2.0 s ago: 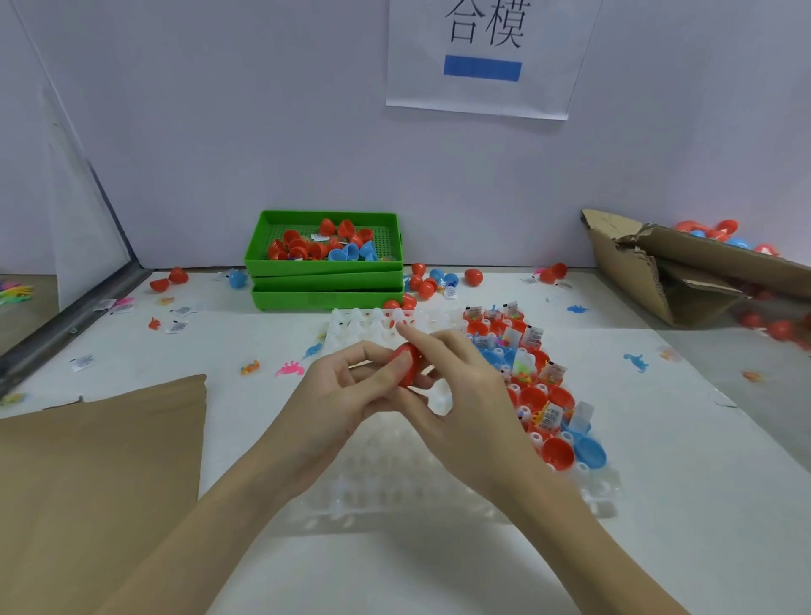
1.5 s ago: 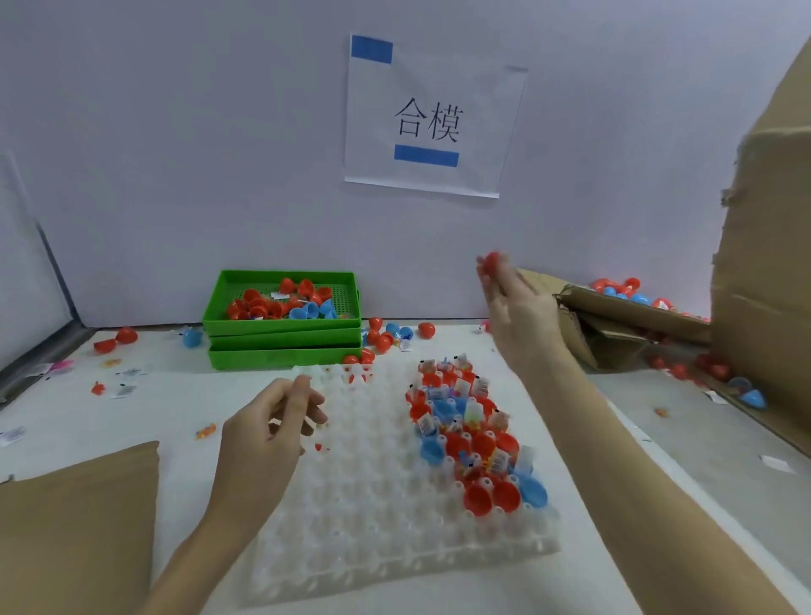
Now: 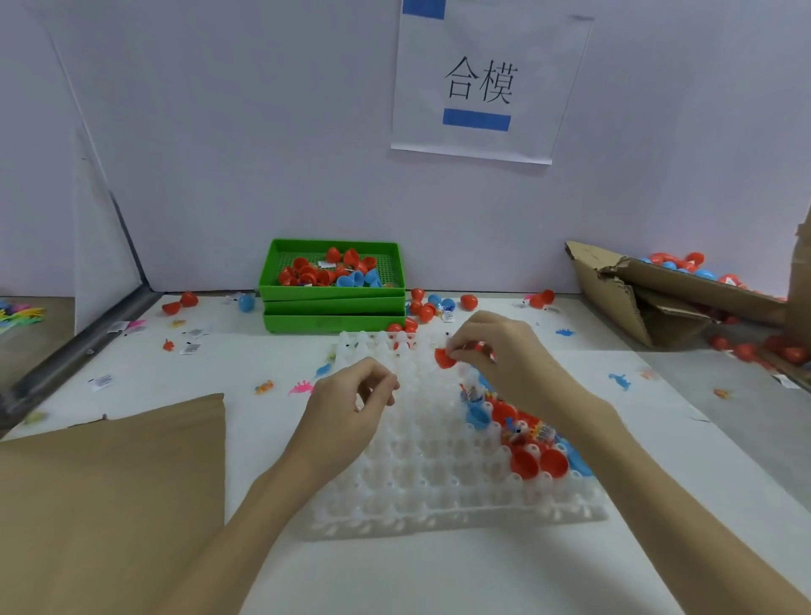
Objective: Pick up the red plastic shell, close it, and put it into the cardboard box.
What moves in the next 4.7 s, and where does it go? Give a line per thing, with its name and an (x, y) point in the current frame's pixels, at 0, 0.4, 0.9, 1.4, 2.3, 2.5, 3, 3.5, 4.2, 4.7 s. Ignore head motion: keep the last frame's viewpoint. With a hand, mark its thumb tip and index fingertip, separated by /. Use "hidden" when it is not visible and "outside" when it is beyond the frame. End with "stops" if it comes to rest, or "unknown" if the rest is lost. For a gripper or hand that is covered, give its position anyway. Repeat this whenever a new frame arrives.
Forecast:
red plastic egg shell: (446, 356) (401, 389) (404, 390) (409, 402) (405, 411) (407, 412) (410, 394) (417, 381) (421, 370) (425, 377)
left hand: (390, 378)/(396, 394) (391, 371)/(400, 358) (401, 368)/(400, 356) (413, 375)/(416, 369) (406, 387)/(408, 379) (407, 388)/(409, 380) (398, 377)/(397, 370) (407, 376)/(409, 366) (417, 382)/(423, 348) (416, 388)/(423, 371)
right hand: (458, 351)/(447, 344) (416, 400)/(406, 397) (416, 406)/(402, 392) (429, 386)/(426, 374) (497, 350)/(497, 337) (492, 350)/(493, 338) (466, 352)/(463, 337) (427, 379)/(417, 374) (426, 379)/(423, 369) (433, 370)/(424, 368)

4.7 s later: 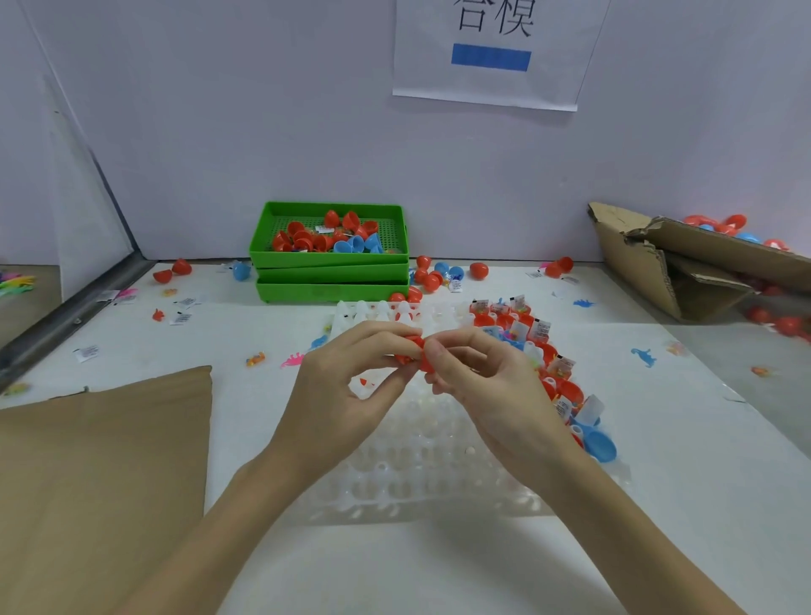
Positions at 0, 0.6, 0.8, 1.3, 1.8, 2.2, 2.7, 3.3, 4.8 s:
red plastic egg shell: (416, 351) (411, 354) (417, 355) (414, 359) (414, 362) (408, 365) (408, 368) (407, 353) (412, 355)
left hand: (412, 363)/(420, 344) (420, 371)/(418, 330) (417, 373)/(413, 320) (421, 376)/(423, 326) (422, 372)/(436, 311) (426, 380)/(429, 347) (423, 382)/(430, 341) (425, 375)/(416, 326) (442, 386)/(423, 329)
right hand: (431, 344)/(421, 341) (434, 336)/(414, 343) (436, 336)/(412, 349) (433, 338)/(405, 359) (431, 335)/(408, 357) (424, 339)/(400, 360) (418, 346)/(396, 362) (426, 337)/(400, 348) (427, 346)/(373, 370)

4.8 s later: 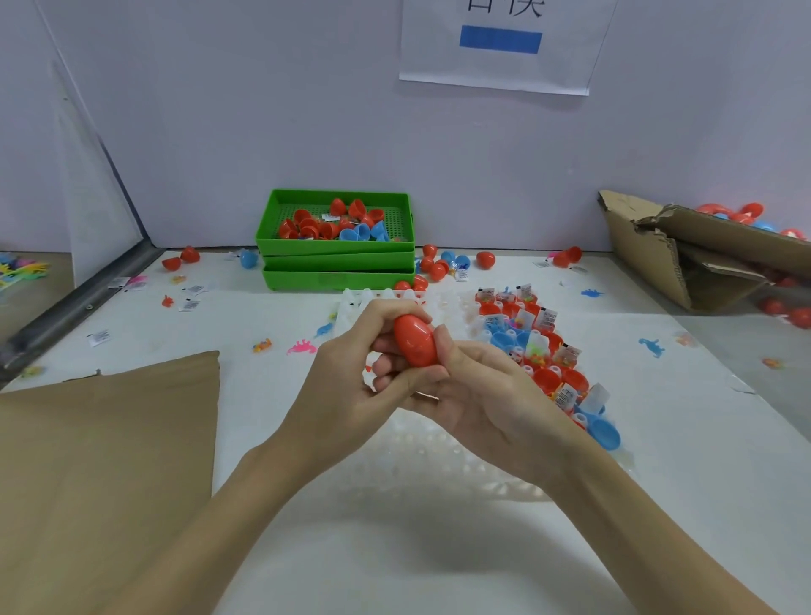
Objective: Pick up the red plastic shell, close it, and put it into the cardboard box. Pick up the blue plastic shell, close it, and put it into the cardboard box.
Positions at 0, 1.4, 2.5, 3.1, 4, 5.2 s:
blue plastic egg shell: hidden hidden hidden hidden (484, 377) (425, 345)
left hand: (445, 371)/(427, 314) (406, 323)/(437, 301) (406, 326)/(438, 329) (402, 312)/(431, 330) (364, 303)/(392, 346) (416, 350)/(412, 323)
right hand: (430, 331)/(377, 355) (413, 355)/(428, 334) (410, 361)/(421, 305) (411, 360)/(408, 315) (491, 297)/(486, 296) (447, 370)/(435, 360)

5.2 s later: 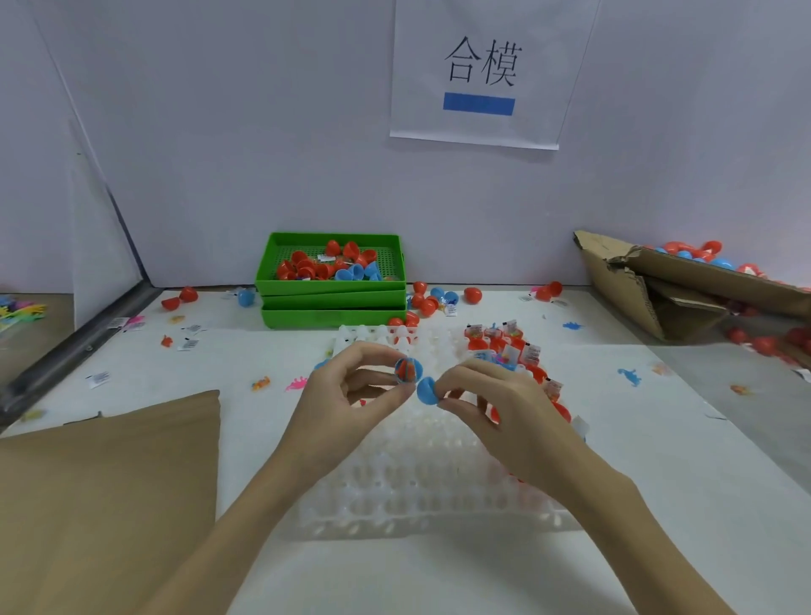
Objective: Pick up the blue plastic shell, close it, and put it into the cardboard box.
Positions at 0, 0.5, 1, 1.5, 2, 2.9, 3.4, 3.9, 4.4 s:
blue plastic egg shell: (418, 380) (433, 384) (430, 394) (422, 393) (431, 389) (424, 391) (430, 379) (427, 376) (422, 385)
left hand: (411, 387)/(407, 361) (429, 402)/(422, 368) (420, 395)/(430, 376) (416, 385)/(416, 381) (424, 392)/(421, 383) (418, 388)/(418, 379) (424, 398)/(427, 363) (433, 397)/(430, 355) (440, 408)/(435, 364)
right hand: (440, 405)/(428, 395) (458, 385)/(449, 361) (443, 390)/(445, 363) (436, 387)/(431, 369) (441, 387)/(438, 367) (424, 406)/(429, 381) (440, 391)/(441, 364) (441, 388)/(440, 370) (431, 396)/(431, 388)

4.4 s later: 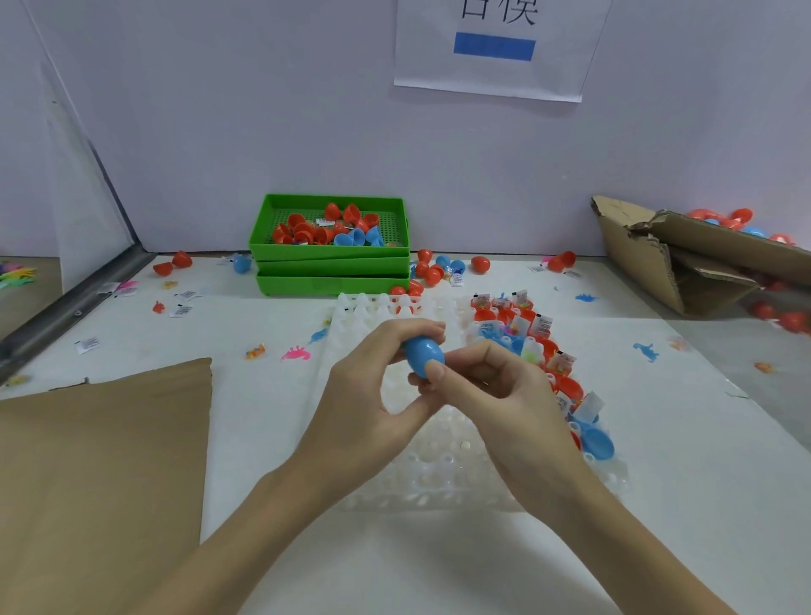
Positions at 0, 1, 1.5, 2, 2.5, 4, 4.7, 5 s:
blue plastic egg shell: (424, 356) (437, 368) (429, 366) (428, 362) (434, 369) (436, 360) stops
left hand: (443, 381)/(439, 332) (441, 378)/(443, 340) (439, 385)/(446, 340) (427, 384)/(443, 330) (435, 384)/(447, 334) (442, 378)/(444, 319) (437, 367)/(449, 323) (443, 372)/(456, 329)
right hand: (434, 366)/(433, 359) (450, 344)/(405, 364) (440, 351)/(402, 353) (437, 352)/(406, 350) (441, 363)/(414, 349) (442, 354)/(423, 334) (445, 364)/(421, 342) (447, 370)/(416, 347)

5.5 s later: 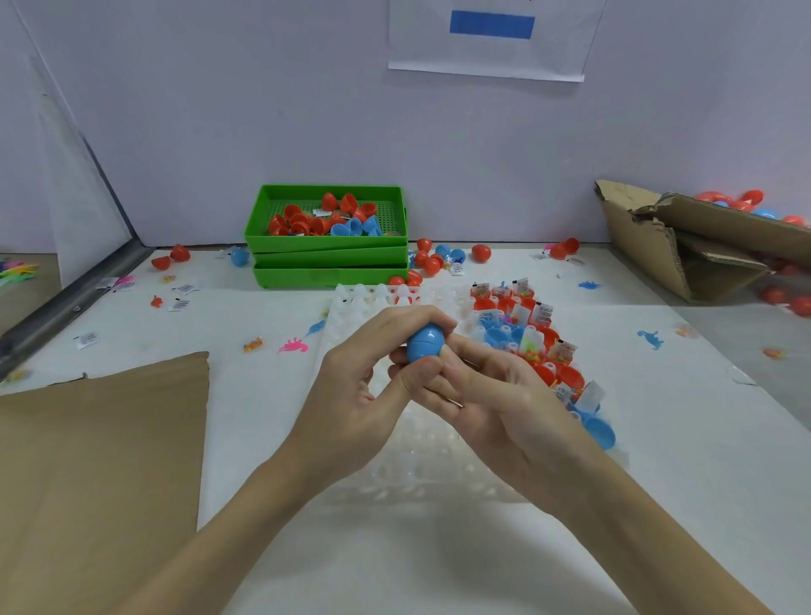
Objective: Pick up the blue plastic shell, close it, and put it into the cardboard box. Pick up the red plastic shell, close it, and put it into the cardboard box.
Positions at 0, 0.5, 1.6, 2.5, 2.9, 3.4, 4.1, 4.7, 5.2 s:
blue plastic egg shell: (426, 345) (427, 347) (428, 338) (432, 348) (433, 349) (429, 374) (626, 143) hidden hidden
left hand: (433, 353)/(446, 325) (434, 355)/(447, 325) (430, 356)/(437, 311) (435, 366)/(435, 315) (428, 366)/(441, 314) (428, 358)/(428, 332) (322, 306)/(341, 323) (333, 313)/(352, 336) (343, 320)/(360, 342)
right hand: (433, 356)/(405, 336) (433, 359)/(399, 340) (439, 352)/(407, 334) (445, 344)/(406, 327) (439, 348)/(414, 329) (405, 392)/(420, 354) (633, 136)/(614, 143) (503, 286)/(494, 279) (510, 306)/(484, 301)

